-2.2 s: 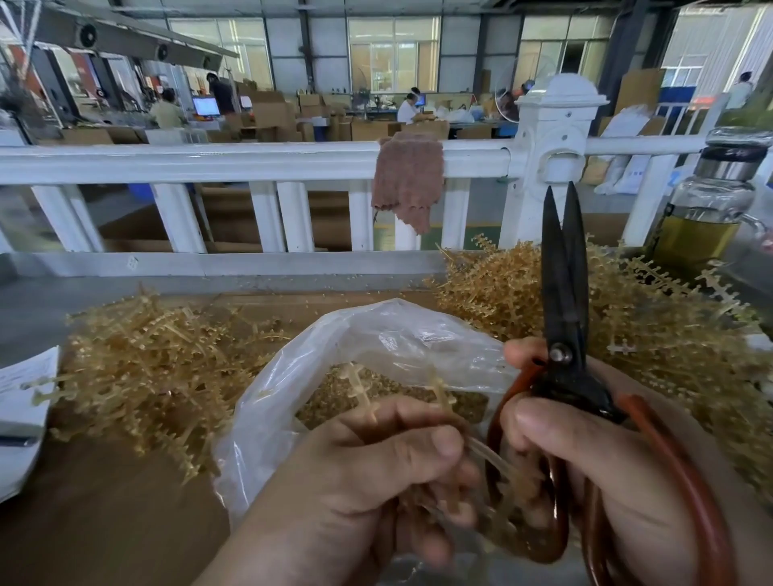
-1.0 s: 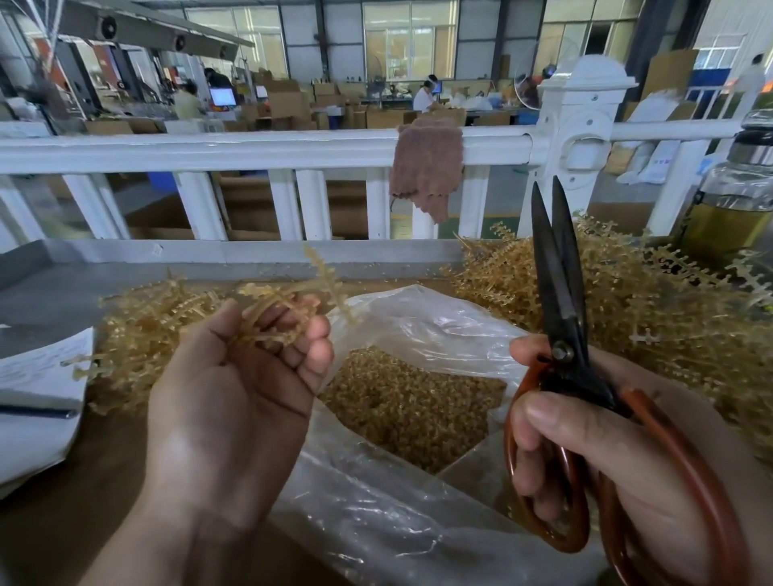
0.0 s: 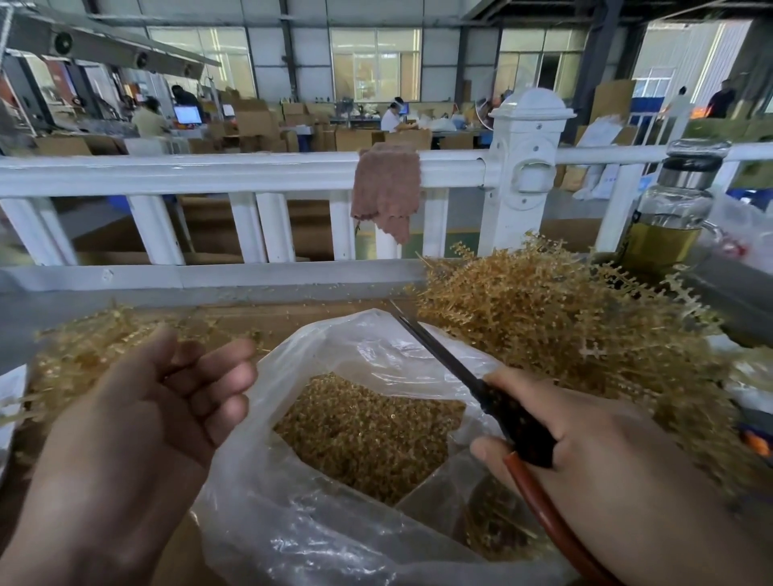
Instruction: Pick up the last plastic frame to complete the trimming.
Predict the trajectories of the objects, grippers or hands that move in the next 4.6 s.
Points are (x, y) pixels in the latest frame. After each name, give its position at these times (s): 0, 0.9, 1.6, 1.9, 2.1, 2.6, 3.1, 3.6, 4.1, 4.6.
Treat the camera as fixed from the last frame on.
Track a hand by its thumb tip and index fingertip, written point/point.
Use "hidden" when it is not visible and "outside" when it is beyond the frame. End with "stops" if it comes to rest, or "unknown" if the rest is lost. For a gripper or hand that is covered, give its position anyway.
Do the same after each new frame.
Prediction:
red-handled scissors: (513, 423) (504, 430) (572, 375) (569, 372) (560, 373) (573, 373) (578, 368) (557, 384) (551, 385) (567, 375)
amber branched plastic frame: (501, 522) (501, 522) (501, 522) (501, 522) (500, 510) (497, 479) (452, 352) (470, 373) (462, 384) (459, 382)
left hand: (168, 333)/(194, 362) (387, 428)/(386, 435) (483, 501)/(478, 490) (578, 546)/(526, 490) (591, 550)/(542, 506) (473, 451)/(484, 452) (435, 390)/(427, 381) (515, 463)/(497, 415) (466, 430)/(461, 444) (466, 430)/(466, 447)
right hand: (467, 436)/(477, 355) (472, 451)/(481, 384) (532, 381)/(544, 331) (531, 378)/(543, 329) (525, 379)/(538, 329) (525, 374)/(533, 329) (531, 373)/(528, 330) (495, 410)/(497, 357) (488, 409)/(492, 361) (504, 396)/(513, 337)

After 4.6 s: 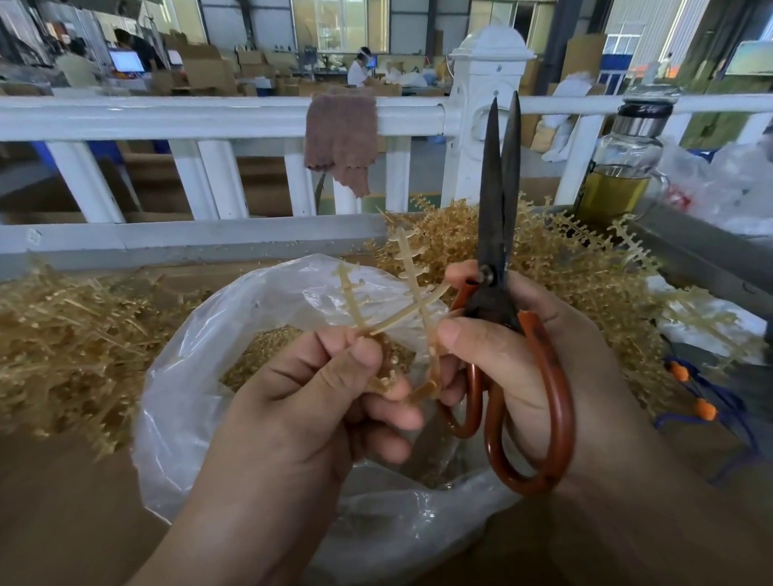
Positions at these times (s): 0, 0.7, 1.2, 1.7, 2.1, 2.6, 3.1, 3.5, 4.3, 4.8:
red-handled scissors: (498, 304) (474, 321) (450, 347) (431, 376) (425, 384) (432, 382) (434, 382) (433, 385) (419, 389) (425, 392)
amber branched plastic frame: (396, 319) (373, 343) (258, 309) (204, 304) (196, 293) (217, 295) stops
left hand: (391, 357)/(394, 376) (425, 393)/(418, 372) (323, 322)/(329, 332) (272, 309)/(277, 311) (271, 305)/(262, 306) (281, 318)/(276, 315) (281, 320)/(273, 320) (280, 314)/(273, 321) (280, 317)/(273, 322) (300, 328)/(270, 325)
right hand: (438, 329)/(448, 270) (420, 348)/(424, 287) (407, 376)/(401, 310) (379, 420)/(373, 327) (378, 443)/(376, 332) (374, 425)/(383, 342) (383, 417)/(393, 352) (383, 423)/(396, 315) (372, 436)/(373, 324) (381, 425)/(381, 345)

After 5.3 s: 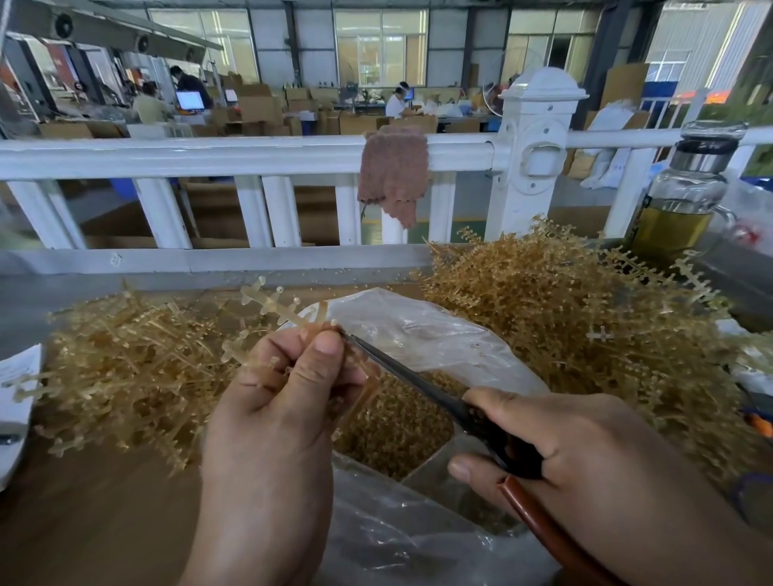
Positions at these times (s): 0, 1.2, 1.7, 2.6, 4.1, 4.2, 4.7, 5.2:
red-handled scissors: (498, 441) (490, 440) (496, 433) (490, 442) (476, 445) stops
amber branched plastic frame: (302, 341) (299, 342) (311, 346) (309, 351) (311, 362) (314, 362) (319, 364) (337, 370)
left hand: (332, 340)/(345, 356) (328, 339)/(331, 357) (350, 347)/(348, 367) (347, 346)/(348, 379) (325, 346)/(339, 360) (326, 344)/(339, 355) (320, 341)/(328, 343) (339, 348)/(347, 352)
right hand: (479, 482)/(431, 383) (442, 481)/(431, 371) (453, 462)/(462, 377) (450, 471)/(436, 401) (433, 497)/(428, 385) (436, 492)/(435, 385) (439, 495)/(434, 381) (435, 491)/(429, 394)

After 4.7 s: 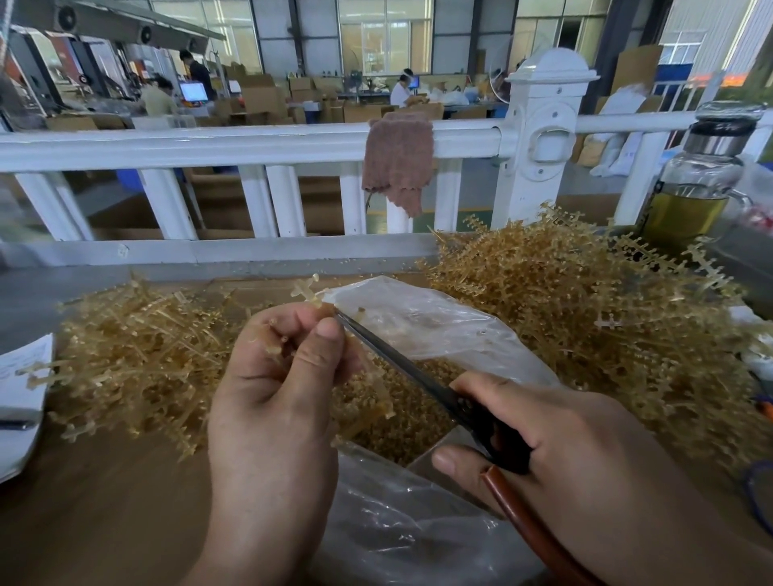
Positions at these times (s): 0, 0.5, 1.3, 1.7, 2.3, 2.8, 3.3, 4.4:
amber branched plastic frame: (324, 348) (342, 355) (342, 362) (339, 363) (349, 363) (357, 371) (350, 371) (357, 379)
left hand: (325, 326)/(333, 327) (344, 333)/(352, 336) (332, 311)/(353, 337) (332, 316)/(345, 328) (342, 323)/(350, 332) (345, 332)/(357, 331) (332, 320)/(353, 330) (341, 324)/(355, 330)
right hand: (445, 477)/(440, 366) (441, 473)/(435, 379) (455, 467)/(454, 404) (447, 472)/(450, 389) (450, 469)/(444, 379) (459, 461)/(452, 388) (460, 469)/(450, 372) (455, 468)/(449, 385)

